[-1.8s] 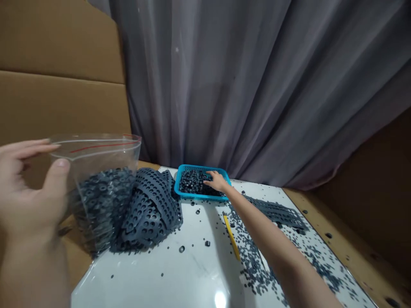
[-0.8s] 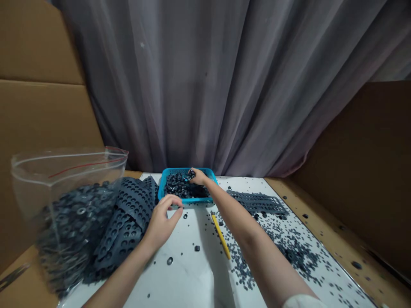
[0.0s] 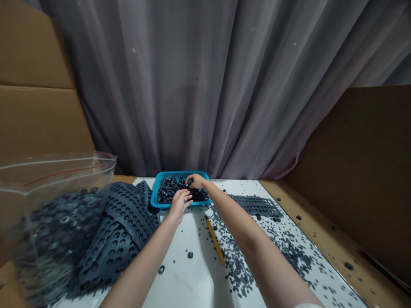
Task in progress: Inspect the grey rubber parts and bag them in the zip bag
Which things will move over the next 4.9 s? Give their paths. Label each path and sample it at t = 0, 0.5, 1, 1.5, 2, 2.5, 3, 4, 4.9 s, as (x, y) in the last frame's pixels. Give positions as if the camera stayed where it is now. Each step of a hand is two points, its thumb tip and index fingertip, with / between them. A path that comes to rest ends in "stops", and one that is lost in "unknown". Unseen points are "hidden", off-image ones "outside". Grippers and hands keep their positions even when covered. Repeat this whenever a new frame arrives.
handful of grey rubber parts: (189, 182) (189, 181) (187, 191) (185, 204) (191, 205) (192, 207) stops
left hand: (186, 188)/(187, 186) (187, 179)/(190, 179) unknown
right hand: (185, 181)/(185, 178) (182, 170)/(183, 168) (183, 191)/(183, 188) (187, 197)/(189, 193) (208, 198)/(202, 192) (211, 196)/(206, 191) (210, 196)/(205, 191) (211, 197)/(204, 192) (216, 197)/(201, 182)

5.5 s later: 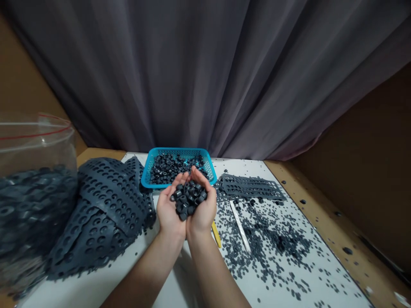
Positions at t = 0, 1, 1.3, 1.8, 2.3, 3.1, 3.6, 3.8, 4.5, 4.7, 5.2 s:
left hand: (174, 186)/(180, 174) (187, 185)/(181, 166) (180, 184)/(179, 170) (186, 183)/(179, 171) (170, 180)/(176, 174) (181, 184)/(188, 173) (195, 185)/(199, 190) (188, 181)/(190, 193) (178, 175)/(181, 182) (187, 178)/(198, 174) (184, 179)/(186, 181)
right hand: (204, 182)/(197, 172) (204, 187)/(204, 167) (198, 189)/(204, 168) (210, 183)/(201, 169) (197, 184)/(201, 168) (199, 179)/(191, 169) (205, 175)/(204, 164) (208, 178)/(203, 168) (194, 183)/(189, 169) (196, 177)/(199, 166) (218, 186)/(214, 166)

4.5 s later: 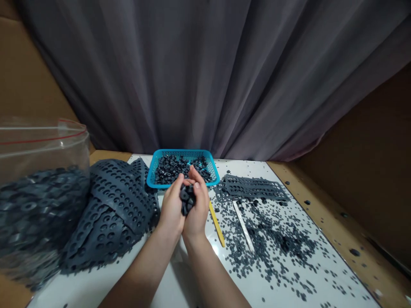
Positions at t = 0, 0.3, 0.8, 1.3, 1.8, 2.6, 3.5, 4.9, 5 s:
handful of grey rubber parts: (187, 198) (191, 192) (190, 193) (186, 195) (190, 195) (186, 193) (187, 192) (157, 197) (139, 191)
left hand: (183, 175)/(185, 181) (191, 177)/(202, 174) (188, 179)/(190, 180) (185, 179)/(187, 173) (179, 180)/(186, 173) (168, 183)/(175, 169) (168, 180)/(177, 164) (147, 166)/(149, 146) (125, 151)/(132, 130)
right hand: (198, 182)/(193, 169) (200, 177)/(203, 166) (221, 185)/(217, 166) (193, 181)/(189, 170) (215, 182)/(205, 171) (223, 186)/(209, 168) (224, 186)/(210, 169) (163, 185)/(156, 185) (144, 170)/(130, 170)

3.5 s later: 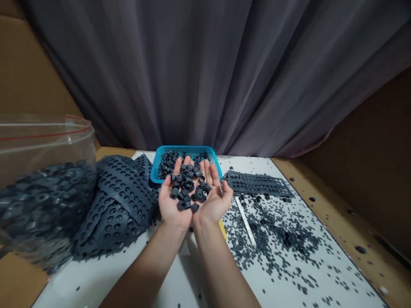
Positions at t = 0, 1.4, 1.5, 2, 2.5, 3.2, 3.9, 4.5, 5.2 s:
handful of grey rubber parts: (189, 187) (159, 190) (142, 184) (1, 129) hidden hidden hidden hidden hidden
grey rubber ring: hidden hidden hidden (192, 230) (192, 230) (192, 230) (192, 221) (187, 225) (197, 242)
left hand: (170, 175)/(179, 159) (149, 160)/(151, 141) (127, 144)/(134, 124) outside (110, 237)/(119, 231) (171, 205)/(169, 202) (162, 244)/(169, 233) (187, 238)/(182, 238) (195, 271)/(191, 248)
right hand: (225, 181)/(212, 165) (165, 179)/(158, 178) (147, 164)/(133, 163) outside (134, 130)/(128, 143) (191, 228)/(190, 226) (196, 233)/(191, 226) (186, 251)/(184, 235) (206, 267)/(203, 254)

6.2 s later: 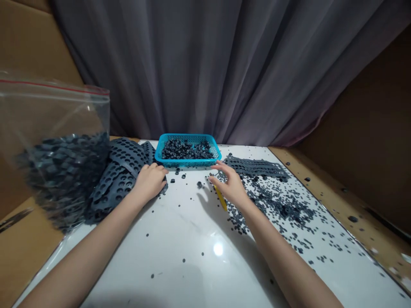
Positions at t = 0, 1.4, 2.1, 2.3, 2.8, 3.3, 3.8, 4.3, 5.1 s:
grey rubber ring: hidden (199, 186) (159, 151) (161, 152) (163, 154) (176, 170) (174, 172) (170, 172) (162, 157)
grey rubber ring: (173, 181) (173, 181) (184, 176) (184, 175) (177, 165) (180, 163) (179, 165) (176, 165) (176, 188)
left hand: (168, 179)/(170, 175) (194, 184)/(201, 188) (151, 150)/(154, 151) (156, 153)/(156, 152) (158, 153)/(161, 149) (173, 166)/(178, 166) (174, 171)/(176, 164) (177, 174)/(170, 163) (168, 159)/(166, 156)
right hand: (211, 176)/(211, 169) (199, 191)/(200, 186) (185, 177)/(184, 175) (185, 177)/(184, 176) (180, 167)/(182, 169) (175, 172)/(180, 163) (184, 172)/(183, 149) (182, 176)/(189, 147) (182, 188)/(180, 190)

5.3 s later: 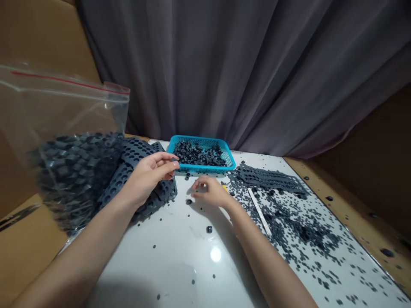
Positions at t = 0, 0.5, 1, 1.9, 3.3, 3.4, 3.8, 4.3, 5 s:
grey rubber ring: (174, 161) (172, 159) (183, 169) (186, 175) (171, 161) (170, 161) (160, 154) (167, 158) (174, 163)
grey rubber ring: (187, 178) (185, 176) (205, 172) (215, 178) (208, 204) (212, 203) (235, 198) (241, 194) (229, 170)
left hand: (180, 163)/(178, 160) (177, 160)/(177, 159) (189, 171)/(189, 166) (193, 182)/(188, 171) (178, 165)/(175, 160) (177, 164)/(173, 158) (170, 157)/(163, 149) (178, 161)/(170, 154) (181, 167)/(176, 159)
right hand: (191, 194)/(190, 191) (186, 179)/(183, 181) (212, 167)/(201, 169) (218, 163)/(204, 177) (210, 175)/(182, 177) (215, 173)/(183, 174) (242, 169)/(201, 162) (251, 165)/(213, 161) (220, 169)/(216, 158)

